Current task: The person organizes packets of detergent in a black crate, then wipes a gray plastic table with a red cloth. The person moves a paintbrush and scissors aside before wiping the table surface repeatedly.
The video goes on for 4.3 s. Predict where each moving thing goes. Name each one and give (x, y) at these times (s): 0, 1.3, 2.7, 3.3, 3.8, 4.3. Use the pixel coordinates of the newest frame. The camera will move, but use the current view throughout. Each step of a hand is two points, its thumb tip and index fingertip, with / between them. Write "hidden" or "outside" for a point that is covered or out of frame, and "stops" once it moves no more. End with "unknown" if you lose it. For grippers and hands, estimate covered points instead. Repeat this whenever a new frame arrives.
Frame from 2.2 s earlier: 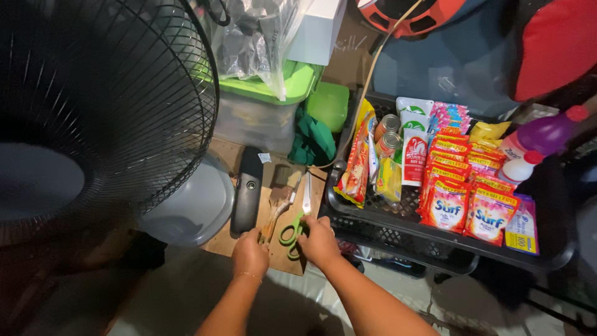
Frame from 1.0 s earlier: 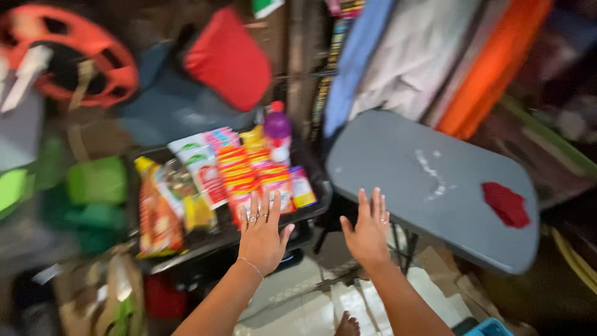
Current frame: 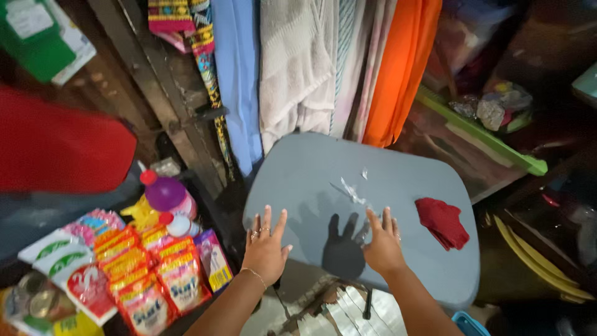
red cloth: (442, 223) (408, 232) (369, 153) (413, 187) (383, 162) (413, 156)
left hand: (287, 246)/(283, 210) (337, 192)/(333, 168) (323, 209)/(319, 184) (327, 202)/(323, 176) (330, 191)/(329, 171) (337, 180)/(336, 160)
right hand: (366, 245)/(369, 208) (413, 239)/(408, 230) (358, 160)/(356, 145) (410, 180)/(417, 167) (370, 167)/(380, 150) (407, 159)/(413, 145)

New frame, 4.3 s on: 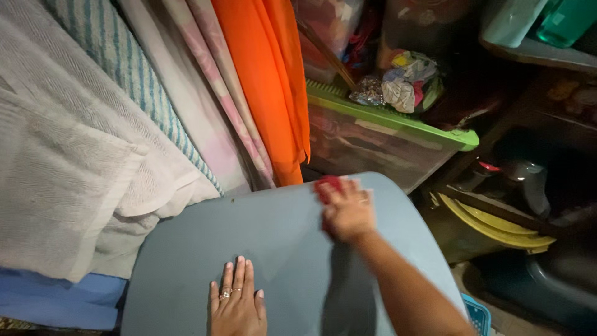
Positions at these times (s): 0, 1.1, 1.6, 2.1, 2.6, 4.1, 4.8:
red cloth: (333, 198) (329, 226) (379, 230) (316, 257) (394, 269) (400, 217) (419, 288)
left hand: (258, 291)/(245, 259) (250, 286)/(241, 255) (255, 282)/(245, 253) (249, 282)/(242, 252) (258, 278)/(249, 252) (293, 288)/(290, 256) (287, 279)/(283, 251)
right hand: (329, 208)/(327, 184) (331, 240)/(325, 210) (369, 242)/(376, 213) (321, 278)/(314, 243) (387, 289)/(391, 255) (391, 232)/(393, 205) (423, 308)/(417, 276)

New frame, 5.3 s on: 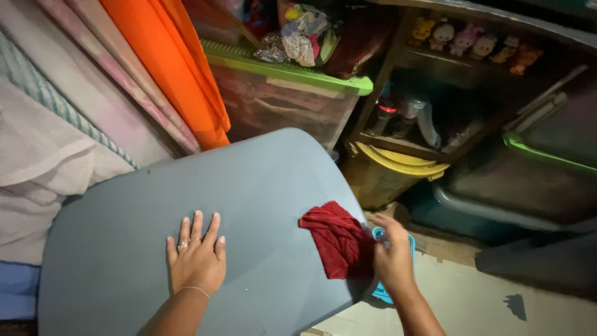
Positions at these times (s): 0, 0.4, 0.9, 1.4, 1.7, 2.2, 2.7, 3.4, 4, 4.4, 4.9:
red cloth: (339, 240) (335, 231) (310, 176) (299, 152) (322, 191) (346, 269) (284, 244) (267, 250) (187, 314) (271, 281) (246, 295)
left hand: (220, 238)/(215, 213) (230, 240)/(224, 214) (232, 251)/(225, 221) (229, 255)/(223, 223) (225, 248)/(220, 221) (225, 240)/(220, 215) (219, 236)/(218, 216) (283, 264)/(277, 237) (207, 319)/(196, 290) (305, 294)/(291, 264) (267, 312)/(257, 282)
right hand: (378, 239)/(373, 214) (332, 243)/(328, 213) (302, 183)/(304, 157) (295, 157)/(294, 134) (321, 201)/(319, 174) (341, 287)/(340, 249) (275, 262)/(276, 226) (305, 253)/(303, 223) (319, 253)/(319, 227) (317, 250)/(317, 224) (323, 248)/(317, 224)

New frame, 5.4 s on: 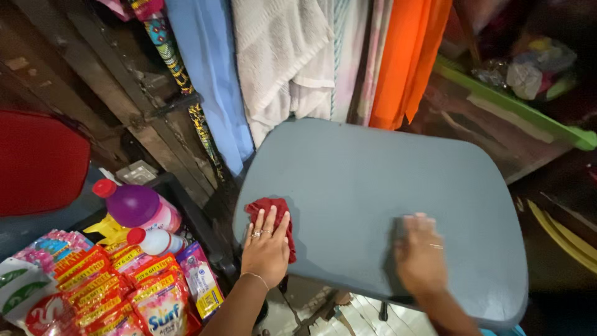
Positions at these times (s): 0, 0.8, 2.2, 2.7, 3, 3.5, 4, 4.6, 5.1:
red cloth: (271, 224) (265, 183) (259, 219) (266, 172) (277, 143) (278, 149) (284, 217) (316, 157) (306, 135)
left hand: (284, 240)/(286, 213) (283, 197)/(281, 174) (278, 232)/(276, 208) (283, 175)/(287, 156) (292, 146)/(295, 128) (291, 156)/(291, 136) (303, 236)/(306, 206) (332, 164)/(334, 143) (320, 135)/(320, 118)
right hand: (399, 242)/(410, 215) (352, 229)/(368, 203) (357, 231)/(371, 206) (355, 230)/(372, 206) (354, 229)/(372, 209) (354, 226)/(370, 202) (349, 228)/(365, 204) (351, 231)/(369, 207) (351, 238)/(366, 221)

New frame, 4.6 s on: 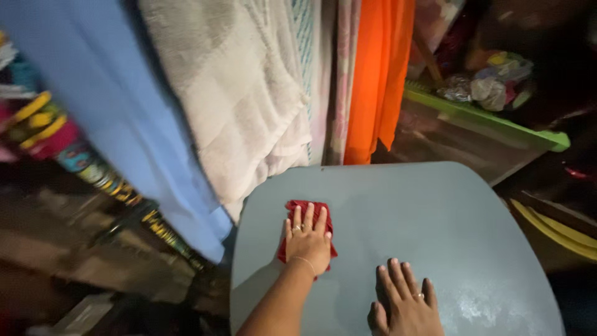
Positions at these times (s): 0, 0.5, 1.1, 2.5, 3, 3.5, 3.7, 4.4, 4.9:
red cloth: (309, 231) (287, 206) (255, 256) (305, 233) (303, 184) (305, 209) (307, 256) (301, 300) (290, 231)
left hand: (329, 234)/(322, 208) (303, 202)/(295, 182) (269, 255)/(255, 232) (325, 237)/(317, 212) (321, 183)/(314, 162) (324, 217)/(315, 193) (328, 264)/(315, 235) (328, 307)/(314, 273) (311, 232)/(304, 209)
right hand: (378, 303)/(384, 265) (377, 305)/(382, 275) (378, 300)/(381, 260) (373, 294)/(377, 255) (377, 291)/(378, 273) (382, 301)/(384, 268) (384, 299)/(384, 261) (383, 297)/(381, 259) (387, 304)/(379, 265)

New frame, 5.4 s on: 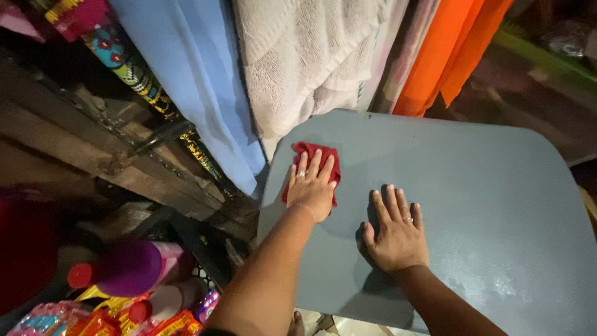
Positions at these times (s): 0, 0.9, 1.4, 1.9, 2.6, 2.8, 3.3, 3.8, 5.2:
red cloth: (313, 172) (297, 232) (306, 153) (300, 152) (278, 275) (287, 283) (299, 204) (314, 146) (328, 281)
left hand: (335, 182)/(331, 152) (323, 239)/(316, 206) (328, 153)/(323, 128) (318, 155)/(311, 131) (307, 294)/(285, 260) (318, 306)/(298, 266) (324, 210)/(317, 179) (336, 146)/(332, 121) (359, 302)/(351, 261)
right hand: (370, 223)/(381, 190) (363, 229)/(373, 196) (364, 225)/(373, 190) (366, 227)/(376, 193) (364, 232)/(372, 199) (365, 232)/(373, 200) (364, 231)/(374, 198) (364, 235)/(373, 198) (427, 254)/(433, 223)

